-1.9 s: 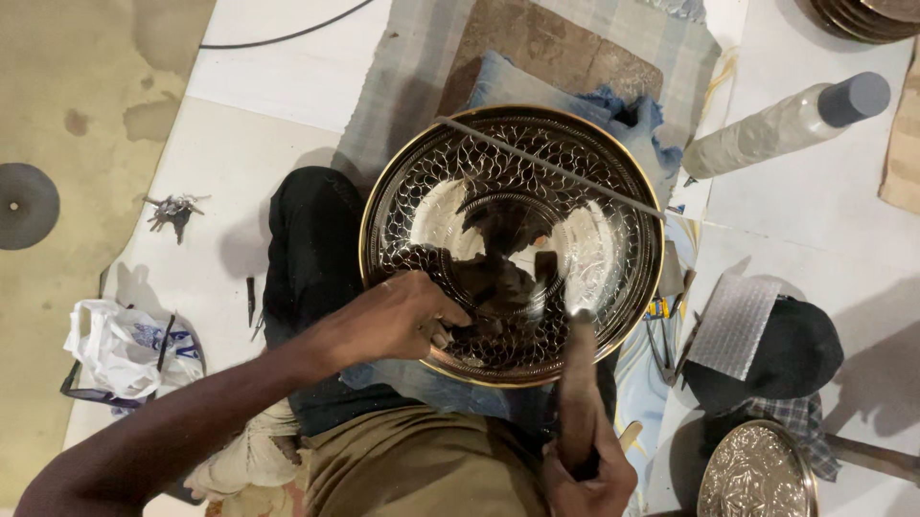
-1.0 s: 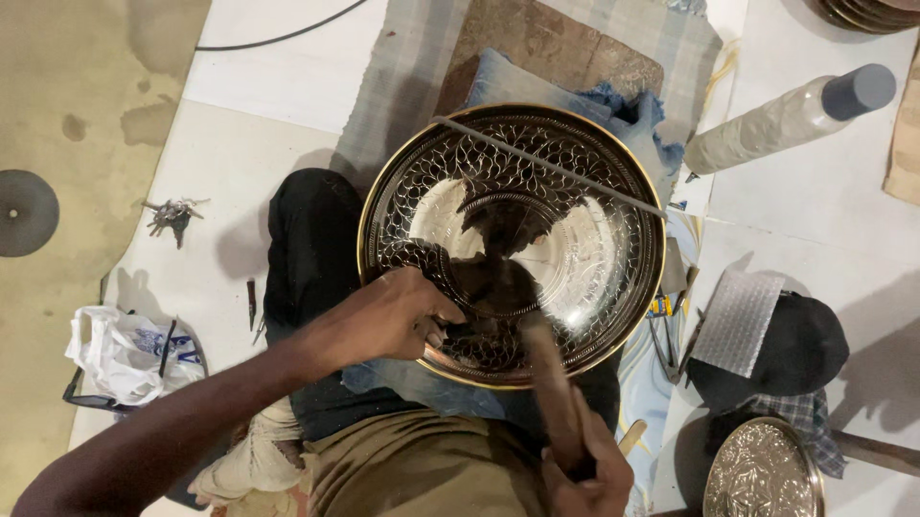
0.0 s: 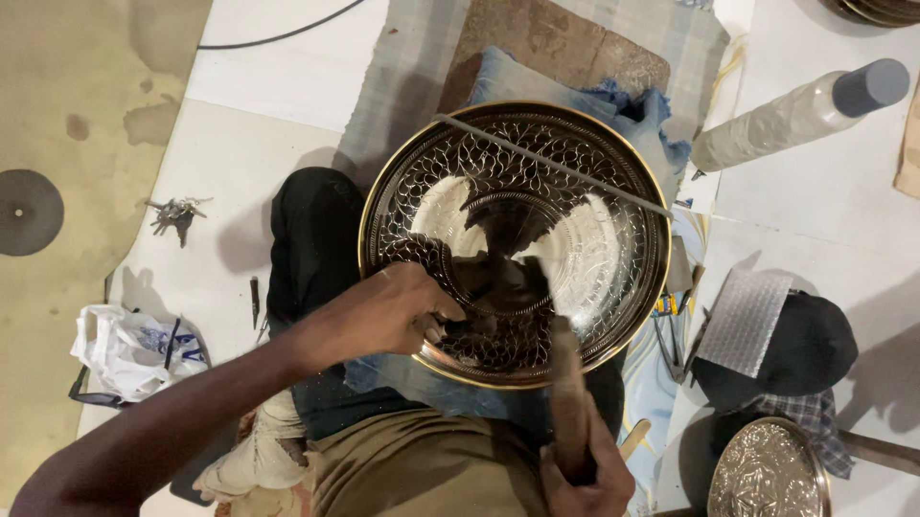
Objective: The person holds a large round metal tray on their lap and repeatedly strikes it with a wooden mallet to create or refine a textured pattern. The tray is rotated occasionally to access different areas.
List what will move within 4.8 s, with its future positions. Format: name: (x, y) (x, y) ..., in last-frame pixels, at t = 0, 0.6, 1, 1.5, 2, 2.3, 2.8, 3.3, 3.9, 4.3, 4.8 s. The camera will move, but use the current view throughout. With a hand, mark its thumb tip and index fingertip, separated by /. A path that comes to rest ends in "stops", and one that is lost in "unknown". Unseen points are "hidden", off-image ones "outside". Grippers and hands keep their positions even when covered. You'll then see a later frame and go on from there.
large round engraved metal tray: (515, 244) (512, 245) (504, 246) (505, 244) (500, 241) (497, 240) (496, 241) (497, 243) (498, 242) stops
wooden mallet stick: (569, 402) (605, 365) (644, 344) (720, 196) (725, 374) (648, 339) (638, 327) (651, 320) (622, 336) (609, 334) (604, 299)
small dark metal chisel: (444, 322) (433, 260) (378, 270) (490, 292) (538, 332) (539, 341) (538, 342) (532, 342) stops
left hand: (421, 336)/(458, 308) (437, 292)/(449, 263) (397, 311)/(401, 264) (494, 319)/(502, 280) (523, 349)/(553, 321) (512, 348)/(543, 326) (511, 346)/(542, 323) (504, 349)/(531, 326) stops
right hand: (552, 455)/(590, 399) (555, 392)/(572, 382) (574, 359)/(596, 356) (646, 259)/(675, 225) (654, 449)/(677, 391) (635, 435)/(642, 386) (738, 420)/(698, 324) (722, 419)/(696, 314) (718, 429)/(671, 331) (699, 428)/(652, 323) (672, 403)/(643, 306)

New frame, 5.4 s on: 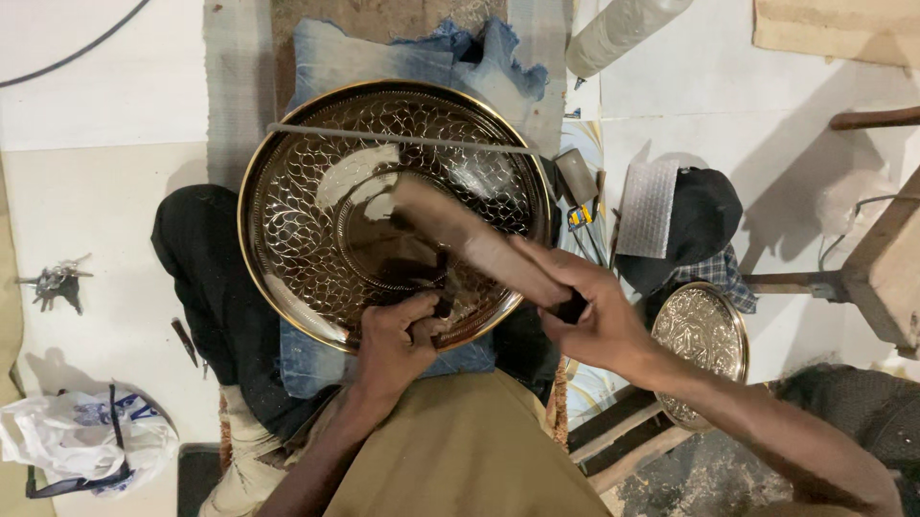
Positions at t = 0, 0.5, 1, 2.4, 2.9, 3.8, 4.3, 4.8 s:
large round engraved metal tray: (395, 217) (395, 216) (392, 214) (387, 201) stops
wooden mallet stick: (484, 246) (465, 255) (461, 276) (468, 253) (449, 275) (472, 299) (489, 270) (478, 287)
small dark metal chisel: (443, 307) (441, 309) (437, 312) (433, 311) (429, 319) (421, 321) (426, 310) (424, 313)
left hand: (421, 322)/(440, 297) (419, 325)/(436, 295) (415, 327)/(431, 298) (404, 329)/(426, 302) (406, 324)/(426, 306) (396, 337)/(424, 305) (390, 328)/(416, 304) (390, 327)/(415, 303)
right hand: (571, 325)/(506, 258) (549, 321)/(486, 248) (554, 318)/(508, 267) (551, 331)/(512, 262) (544, 337)/(502, 267) (552, 342)/(520, 280) (543, 334)/(528, 260) (546, 361)/(521, 295)

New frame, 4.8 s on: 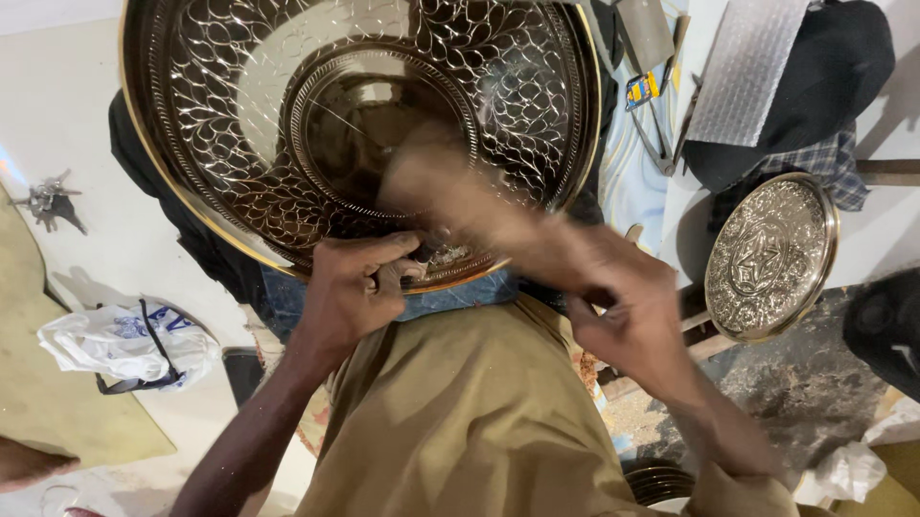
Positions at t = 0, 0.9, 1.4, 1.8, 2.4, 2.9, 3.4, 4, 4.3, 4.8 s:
large round engraved metal tray: (359, 101) (366, 105) (366, 101) (368, 105) (369, 108) (367, 108) (370, 110) (371, 111) (372, 110) (379, 110)
wooden mallet stick: (493, 215) (489, 249) (506, 232) (501, 238) (530, 247) (488, 259) (517, 252) (550, 252) (489, 268) (550, 257)
small dark metal chisel: (427, 246) (417, 256) (420, 248) (420, 247) (418, 245) (407, 257) (414, 248) (412, 248) (400, 261) (399, 251)
left hand: (387, 265)/(415, 235) (382, 267)/(411, 242) (375, 273)/(407, 241) (379, 265)/(410, 241) (371, 268)/(405, 245) (369, 263)/(404, 241) (368, 278)/(400, 243) (358, 280)/(396, 240) (360, 280)/(398, 242) (358, 290)/(389, 241)
right hand: (579, 306)/(549, 229) (569, 303)/(551, 232) (565, 312)/(554, 236) (556, 313)/(550, 236) (541, 304)/(542, 240) (547, 317)/(544, 248) (550, 320)/(555, 251) (546, 324)/(557, 258) (550, 333)/(554, 265) (552, 333)/(559, 261)

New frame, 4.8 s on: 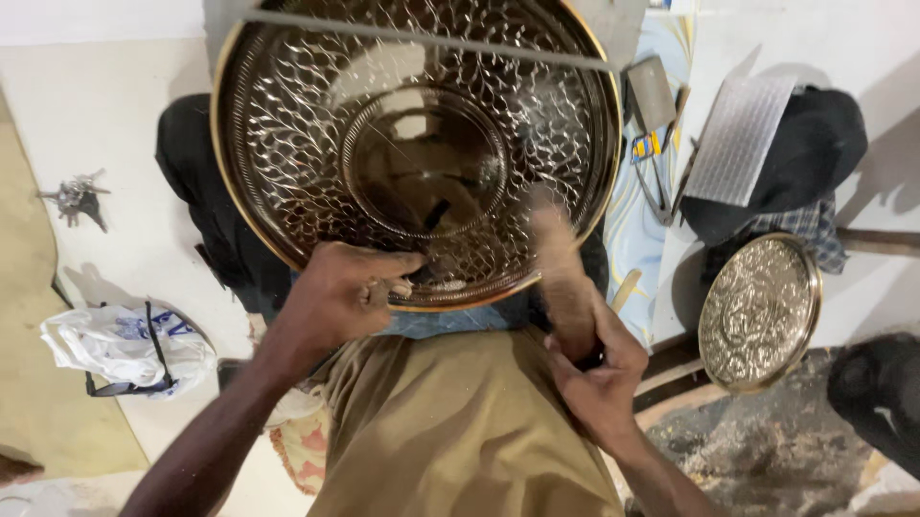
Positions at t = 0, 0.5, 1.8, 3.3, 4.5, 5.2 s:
wooden mallet stick: (565, 284) (633, 264) (559, 233) (401, 232) (395, 200) (373, 205)
small dark metal chisel: (423, 269) (497, 401) (416, 245) (416, 271) (428, 260) (424, 267)
left hand: (380, 302)/(415, 258) (487, 423)/(502, 416) (415, 278)/(422, 233) (397, 297)/(402, 244) (403, 289)/(416, 241) (406, 295)/(409, 251)
right hand: (562, 357)/(573, 288) (547, 336)/(581, 290) (505, 332)/(521, 313) (560, 285)/(538, 257) (534, 290)/(514, 242) (551, 290)/(539, 255)

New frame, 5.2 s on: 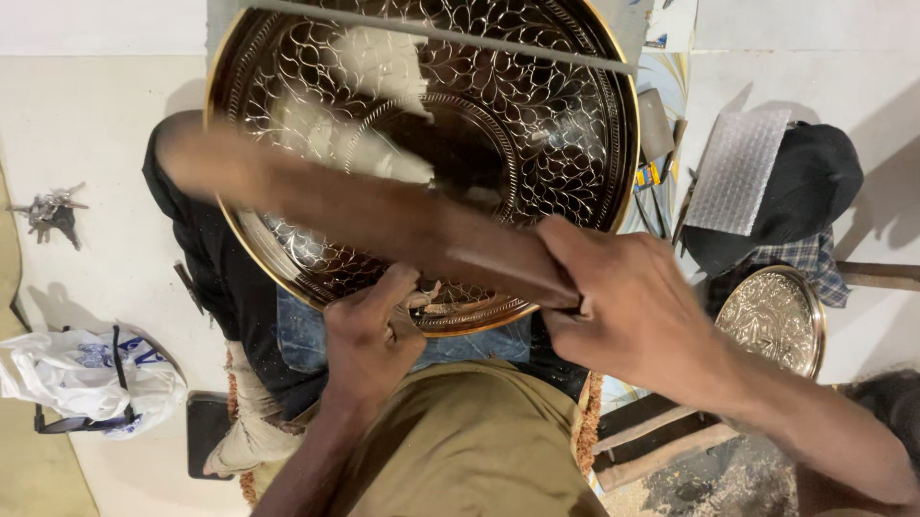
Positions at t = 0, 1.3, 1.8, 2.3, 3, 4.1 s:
wooden mallet stick: (374, 213) (398, 237) (397, 236) (394, 226) (399, 222) (382, 207)
right hand: (565, 309)/(553, 270) (576, 327)/(566, 278) (565, 325)/(556, 283) (563, 327)/(554, 283) (559, 328)/(548, 274) (579, 321)/(576, 285)

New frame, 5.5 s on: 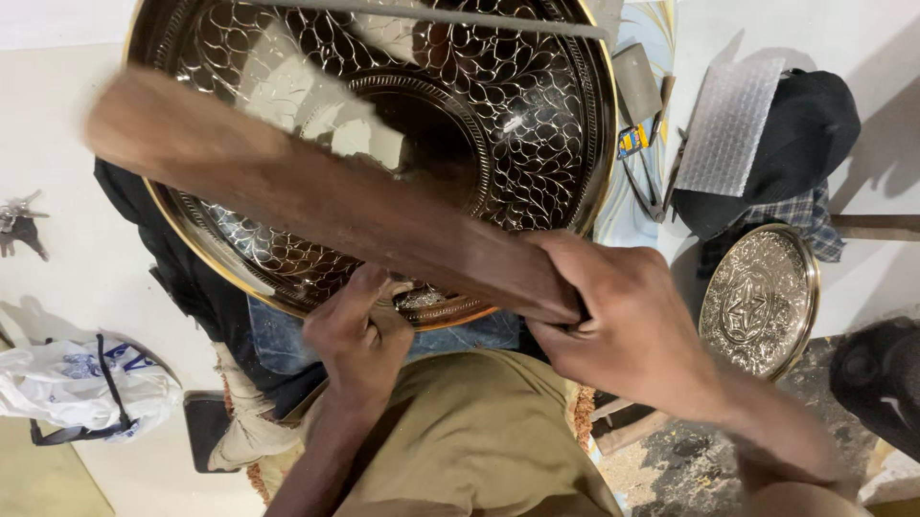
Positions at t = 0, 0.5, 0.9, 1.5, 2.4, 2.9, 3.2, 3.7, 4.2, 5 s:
large round engraved metal tray: (371, 115) (370, 116) (372, 115) (373, 116) (371, 115) (378, 121) (369, 122) (368, 131) (373, 134) (386, 134)
wooden mallet stick: (338, 197) (316, 243) (283, 224) (286, 211) (306, 216) (541, 164) (538, 190) (476, 194) (434, 197) (496, 175)
small dark metal chisel: (398, 281) hidden hidden hidden hidden (388, 256) (445, 254) (439, 272) (444, 269) (453, 263)
left hand: (371, 289)/(378, 258) (372, 292)/(389, 276) (376, 301)/(386, 285) (379, 298)/(393, 283) (376, 303)/(393, 282) (403, 274)/(400, 248) (394, 276)/(429, 233) (388, 272)/(431, 248) (384, 279)/(420, 254) (393, 288)/(435, 245)
right hand: (541, 316)/(522, 256) (555, 321)/(545, 285) (552, 323)/(547, 278) (550, 319)/(540, 276) (538, 326)/(538, 274) (495, 321)/(513, 289) (516, 332)/(540, 313) (529, 329)/(552, 299) (578, 340)/(588, 292) (565, 320)/(584, 284)

